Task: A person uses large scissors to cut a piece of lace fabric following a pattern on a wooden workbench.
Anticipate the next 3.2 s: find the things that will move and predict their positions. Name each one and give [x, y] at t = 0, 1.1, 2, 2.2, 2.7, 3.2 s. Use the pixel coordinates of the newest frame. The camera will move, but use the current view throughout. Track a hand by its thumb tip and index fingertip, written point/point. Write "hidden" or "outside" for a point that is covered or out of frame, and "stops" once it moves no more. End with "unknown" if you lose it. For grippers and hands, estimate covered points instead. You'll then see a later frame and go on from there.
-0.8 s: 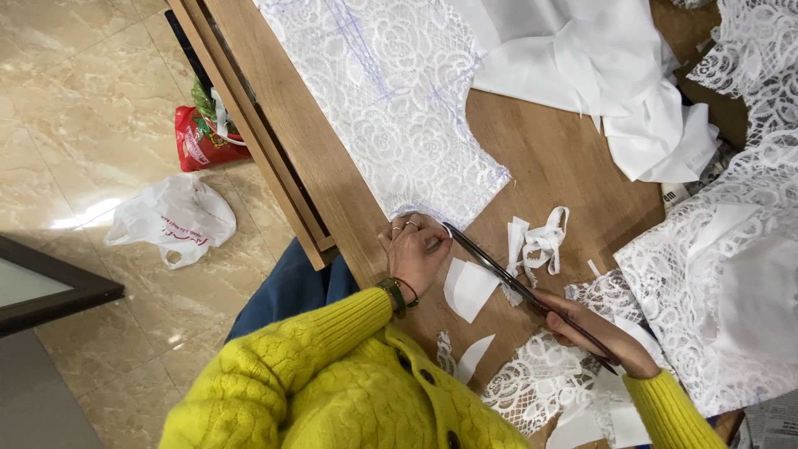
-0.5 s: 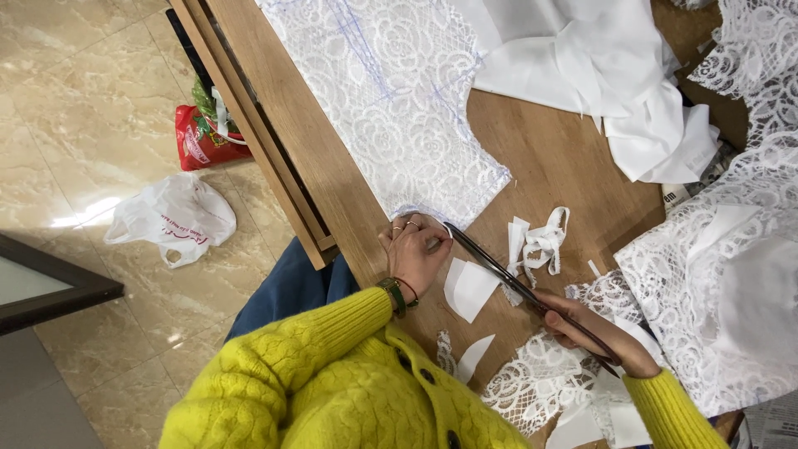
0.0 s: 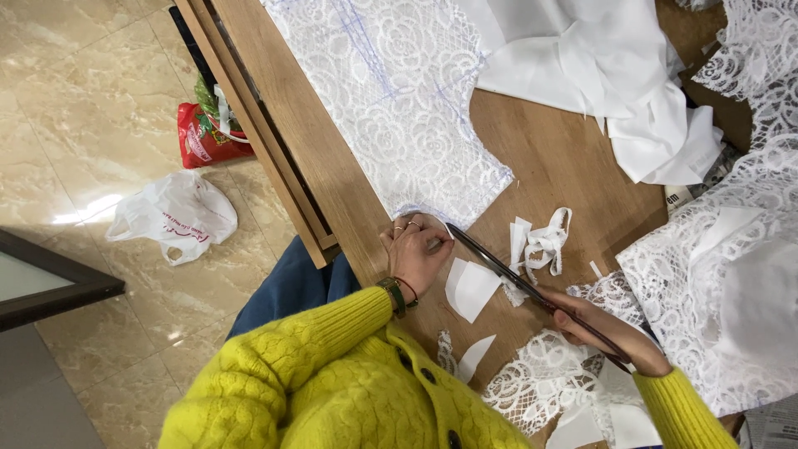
large dark tailor's scissors: [534, 293] [529, 284] [528, 279] [528, 277] [530, 274] [534, 288]
right hand: [552, 307]/[532, 287] [537, 293]/[520, 274] [543, 296]/[523, 271] [544, 297]/[523, 270] [542, 293]/[519, 269] [550, 310]/[524, 281]

